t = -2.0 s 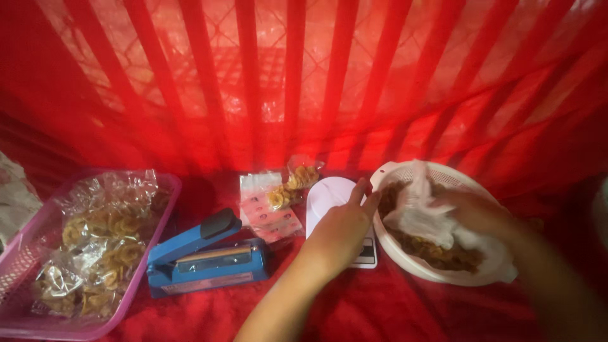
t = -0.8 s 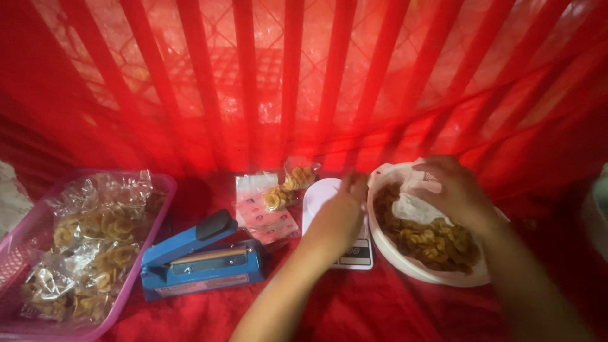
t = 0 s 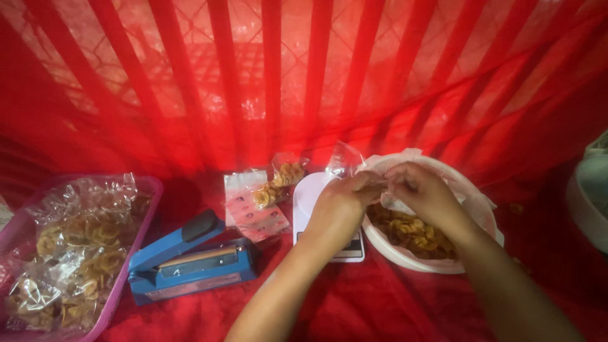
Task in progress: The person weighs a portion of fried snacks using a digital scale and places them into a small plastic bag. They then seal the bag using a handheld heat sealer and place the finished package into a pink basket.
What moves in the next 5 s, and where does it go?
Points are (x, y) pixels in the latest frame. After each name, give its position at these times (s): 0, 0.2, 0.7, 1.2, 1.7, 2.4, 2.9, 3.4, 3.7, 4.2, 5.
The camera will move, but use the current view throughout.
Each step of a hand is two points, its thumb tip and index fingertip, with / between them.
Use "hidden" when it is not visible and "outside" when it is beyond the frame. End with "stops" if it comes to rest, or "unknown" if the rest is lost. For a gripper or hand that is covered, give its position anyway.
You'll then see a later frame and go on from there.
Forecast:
small clear plastic bag: (350, 165) (341, 169) (364, 193) (351, 188) (350, 189) (357, 194) (353, 194) (350, 187) (355, 191) (350, 189) (356, 192)
fried snack piece: hidden hidden hidden hidden hidden (378, 188) (356, 192) hidden hidden hidden hidden
left hand: (374, 201)/(382, 191) (354, 192)/(359, 177) (353, 198)/(359, 185) (349, 194)/(354, 176) (346, 194)/(350, 180) (353, 199)/(357, 180) (353, 199)/(358, 190) (349, 194)/(353, 182) (365, 187)/(354, 184) (357, 197)/(353, 184) (367, 193)/(356, 188)
right hand: (390, 188)/(386, 182) (413, 235)/(413, 234) (421, 223)/(415, 221) (371, 197)/(359, 183) (415, 220)/(420, 213) (392, 187)/(387, 184) (373, 188)/(363, 183) (409, 213)/(419, 212) (413, 208)/(415, 208) (367, 192)/(356, 187) (414, 199)/(408, 195)

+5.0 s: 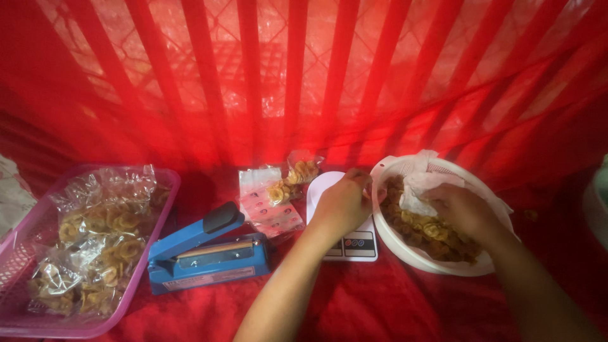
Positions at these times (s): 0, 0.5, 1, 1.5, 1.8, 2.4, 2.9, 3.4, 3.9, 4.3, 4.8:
left hand: (385, 195)/(372, 188) (385, 197)/(375, 191) (383, 203)/(380, 196) (392, 209)/(385, 198) (385, 194)/(375, 183) (371, 199)/(376, 184) (382, 197)/(376, 188) (376, 199)/(374, 186) (364, 198)/(368, 181) (374, 200)/(374, 184) (365, 198)/(369, 177)
right hand: (430, 203)/(424, 198) (424, 208)/(423, 209) (436, 231)/(436, 226) (395, 207)/(390, 199) (419, 197)/(416, 191) (398, 198)/(391, 191) (412, 222)/(413, 221) (382, 193)/(373, 186) (448, 237)/(436, 234) (414, 203)/(404, 197) (428, 228)/(419, 221)

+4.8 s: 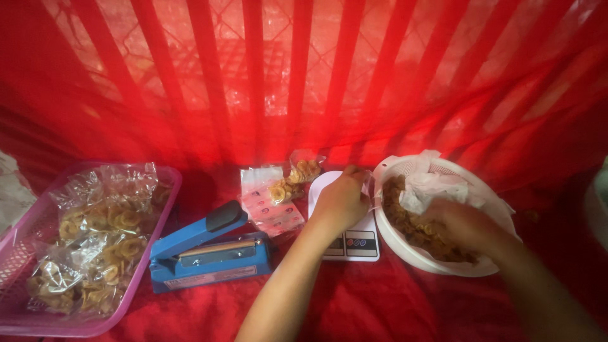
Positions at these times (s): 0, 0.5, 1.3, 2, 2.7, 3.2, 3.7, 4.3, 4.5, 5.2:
small clear plastic bag: (369, 188) (375, 190) (371, 190) (367, 188) (365, 185) (366, 188) (365, 188) (373, 192) (380, 195) (374, 189)
left hand: (365, 196)/(369, 176) (372, 195)/(373, 183) (379, 195)/(373, 177) (368, 192)/(368, 178) (359, 193)/(369, 180) (360, 194)/(371, 182) (361, 194)/(368, 182) (378, 196)/(374, 182) (376, 200)/(377, 182) (373, 189)/(372, 182)
right hand: (426, 227)/(418, 220) (434, 226)/(434, 220) (382, 179)/(379, 171) (414, 193)/(415, 189) (426, 242)/(422, 227) (441, 215)/(433, 211) (445, 217)/(433, 207) (434, 224)/(436, 222) (423, 198)/(422, 199) (414, 205)/(403, 192)

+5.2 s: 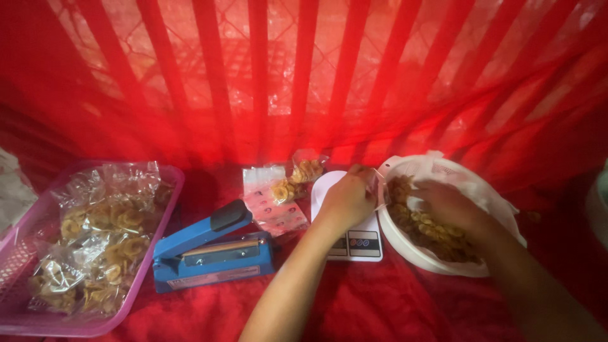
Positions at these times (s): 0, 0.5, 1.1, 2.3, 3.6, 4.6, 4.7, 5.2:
white paper towel: (447, 182) (447, 182) (447, 182) (472, 215) (429, 197) (429, 198) (430, 207) (461, 226)
left hand: (377, 188)/(375, 182) (367, 190)/(373, 178) (382, 190)/(376, 183) (363, 189)/(372, 179) stops
right hand: (415, 205)/(405, 192) (399, 199)/(396, 192) (421, 175)/(413, 175) (460, 222)/(458, 217) (408, 223)/(400, 203) (417, 242)/(411, 215) (423, 248)/(414, 223) (437, 193)/(443, 200)

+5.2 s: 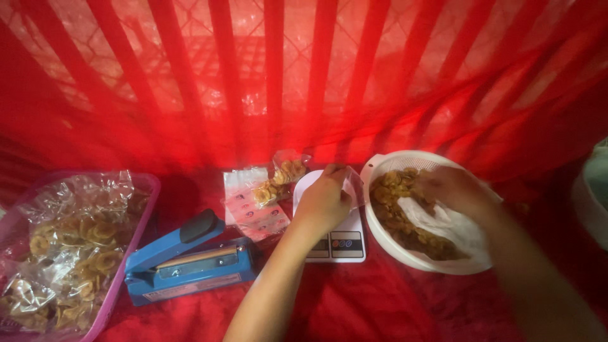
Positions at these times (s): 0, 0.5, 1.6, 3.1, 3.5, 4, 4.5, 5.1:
right hand: (423, 188)/(429, 195) (399, 185)/(393, 182) (391, 192)/(387, 187) (399, 171)/(398, 168) (398, 163)/(393, 162) (381, 180)/(376, 173) (403, 173)/(398, 170) (389, 194)/(391, 184)

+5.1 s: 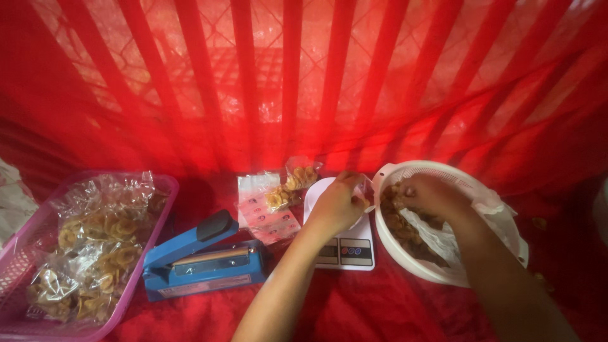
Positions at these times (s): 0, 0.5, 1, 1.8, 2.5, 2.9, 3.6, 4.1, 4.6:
white paper towel: (437, 237) (437, 237) (437, 237) (445, 239) (430, 206) (461, 219) (468, 218) (475, 230) (485, 221)
small clear plastic bag: (363, 194) (366, 195) (362, 193) (360, 189) (366, 196) (381, 202) (366, 193) stops
left hand: (360, 198)/(366, 183) (366, 203)/(372, 186) (360, 195)/(367, 189) (355, 193)/(361, 175) (364, 198)/(372, 185) (377, 210)/(378, 192) (363, 196)/(370, 185) (363, 195)/(369, 185) (364, 195)/(368, 180)
right hand: (400, 204)/(402, 195) (402, 187)/(394, 184) (395, 188)/(387, 186) (451, 261)/(450, 225) (429, 205)/(419, 198) (452, 236)/(441, 224) (457, 236)/(447, 224) (476, 228)/(455, 213) (405, 218)/(401, 218)

